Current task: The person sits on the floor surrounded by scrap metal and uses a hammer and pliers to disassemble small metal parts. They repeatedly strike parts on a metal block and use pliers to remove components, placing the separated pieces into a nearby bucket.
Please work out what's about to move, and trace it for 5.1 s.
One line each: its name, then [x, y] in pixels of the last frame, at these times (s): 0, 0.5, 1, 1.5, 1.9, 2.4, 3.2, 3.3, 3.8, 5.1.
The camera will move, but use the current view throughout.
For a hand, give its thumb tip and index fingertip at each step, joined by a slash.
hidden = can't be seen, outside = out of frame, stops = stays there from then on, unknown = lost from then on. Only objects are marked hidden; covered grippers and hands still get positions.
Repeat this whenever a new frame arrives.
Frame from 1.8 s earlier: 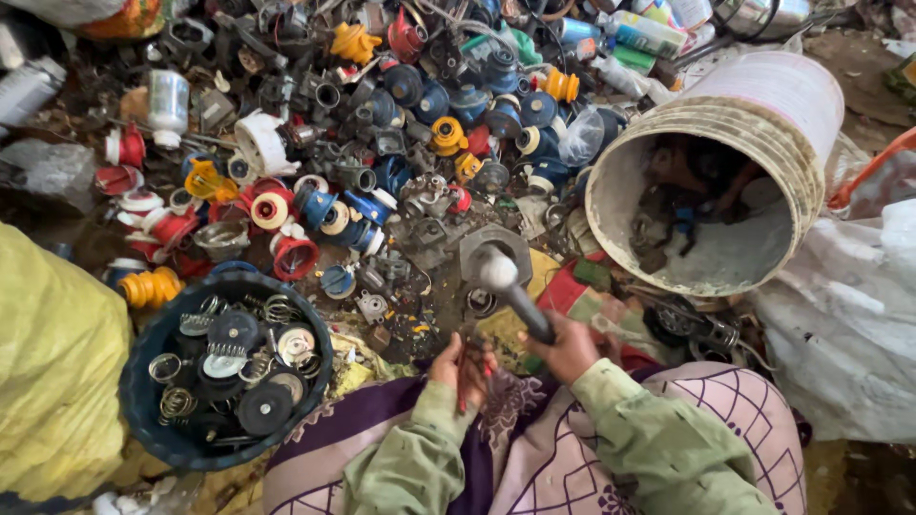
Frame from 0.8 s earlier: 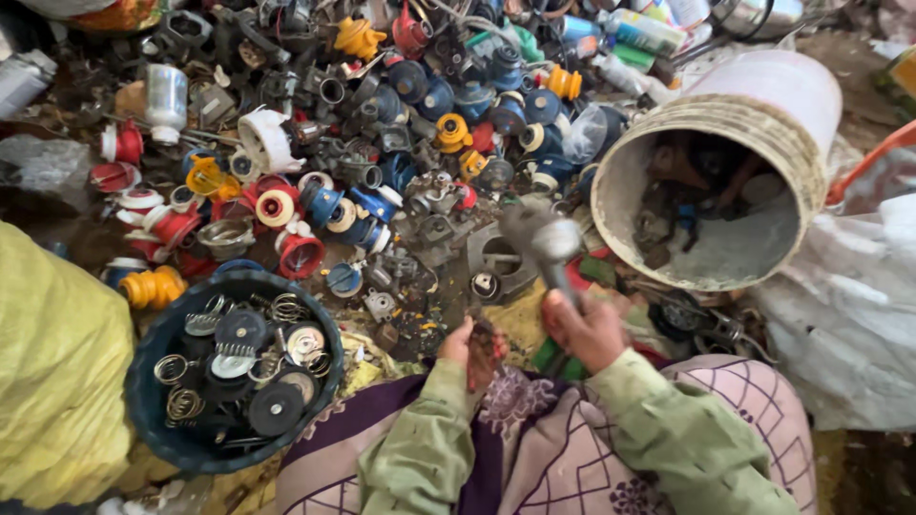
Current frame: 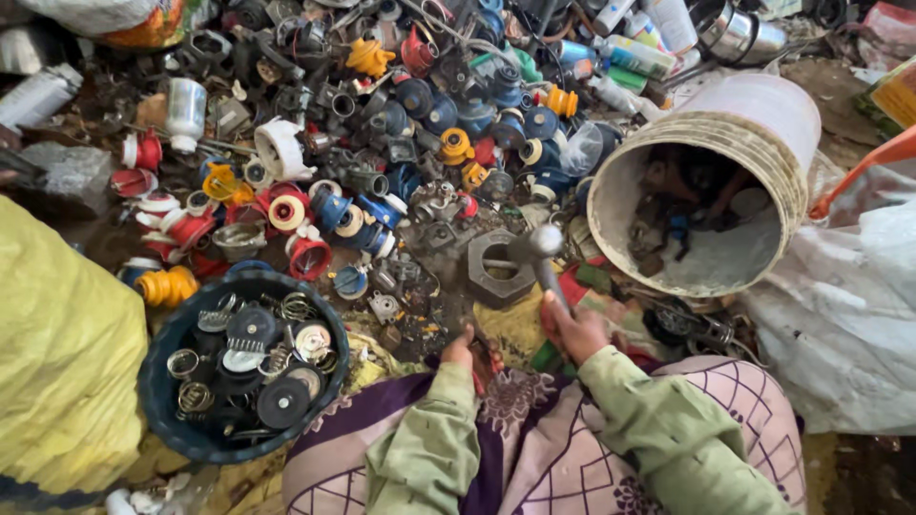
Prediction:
metal hammer: [541, 260] [578, 296] [549, 332] [550, 329] [564, 321] [520, 270] [507, 287] [497, 298] [533, 265] [569, 256]
red-handled pliers: [479, 358] [479, 362] [487, 380] stops
small round dark metal part: [459, 282] [432, 268] [431, 272] [430, 277] [466, 304] [471, 301] [462, 304] [461, 302] [466, 307] [468, 307]
left hand: [466, 320]/[489, 334] [479, 353]/[462, 371] [431, 286]/[434, 258] [420, 284]/[418, 281] [457, 313]/[451, 299] [487, 318]/[449, 287] [483, 312]/[461, 296] [480, 315]/[457, 297] stops
right hand: [552, 299]/[556, 333] [568, 306]/[576, 325] [532, 334]/[543, 347] [533, 327]/[534, 337] [546, 328]/[547, 339] [520, 327]/[538, 272] [526, 338]/[540, 315] [517, 348]/[533, 327] [526, 312]/[538, 295] [549, 300]/[556, 280]

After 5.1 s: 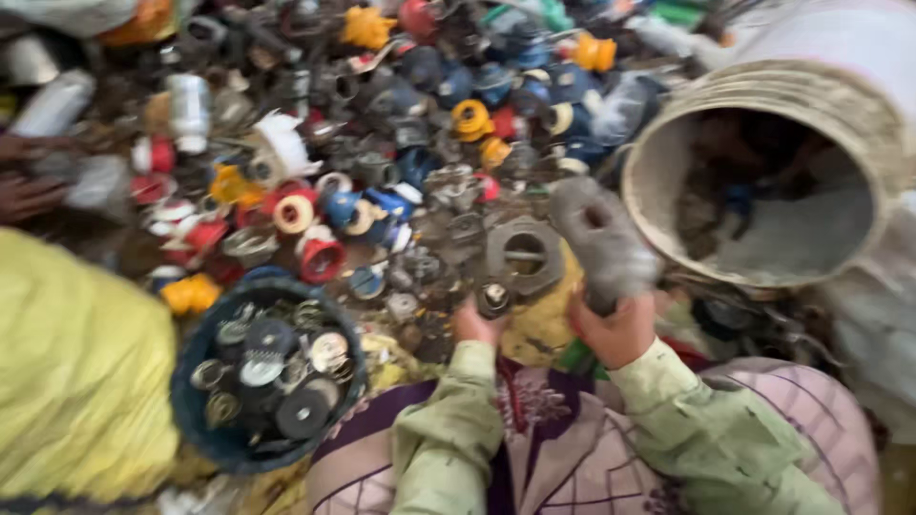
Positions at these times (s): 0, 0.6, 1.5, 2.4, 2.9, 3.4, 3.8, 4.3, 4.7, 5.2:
metal hammer: [601, 250] [657, 225] [526, 285] [549, 261] [575, 241] [543, 265] [560, 260] [557, 253] [533, 273] [587, 240]
right hand: [578, 301]/[586, 279] [605, 296]/[617, 284] [561, 330]/[563, 307] [563, 329]/[574, 317] [576, 321]/[584, 307] [557, 328]/[567, 321] [563, 332]/[568, 322] [562, 325]/[570, 312] [558, 325]/[564, 311] [577, 309]/[584, 293]

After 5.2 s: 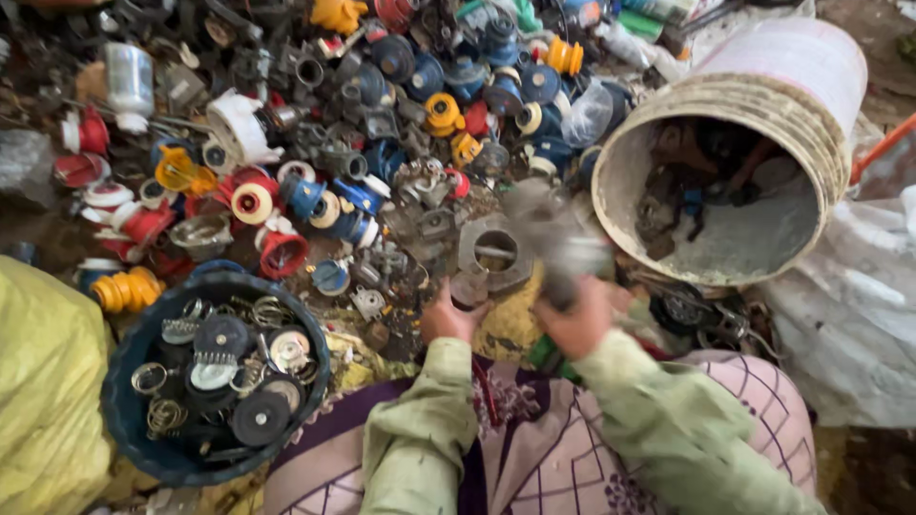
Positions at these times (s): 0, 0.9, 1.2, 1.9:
metal hammer: [552, 240] [502, 268] [570, 194] [746, 274]
right hand: [542, 308]/[549, 292] [534, 321]/[537, 309] [554, 281]/[559, 266] [690, 317]/[631, 301]

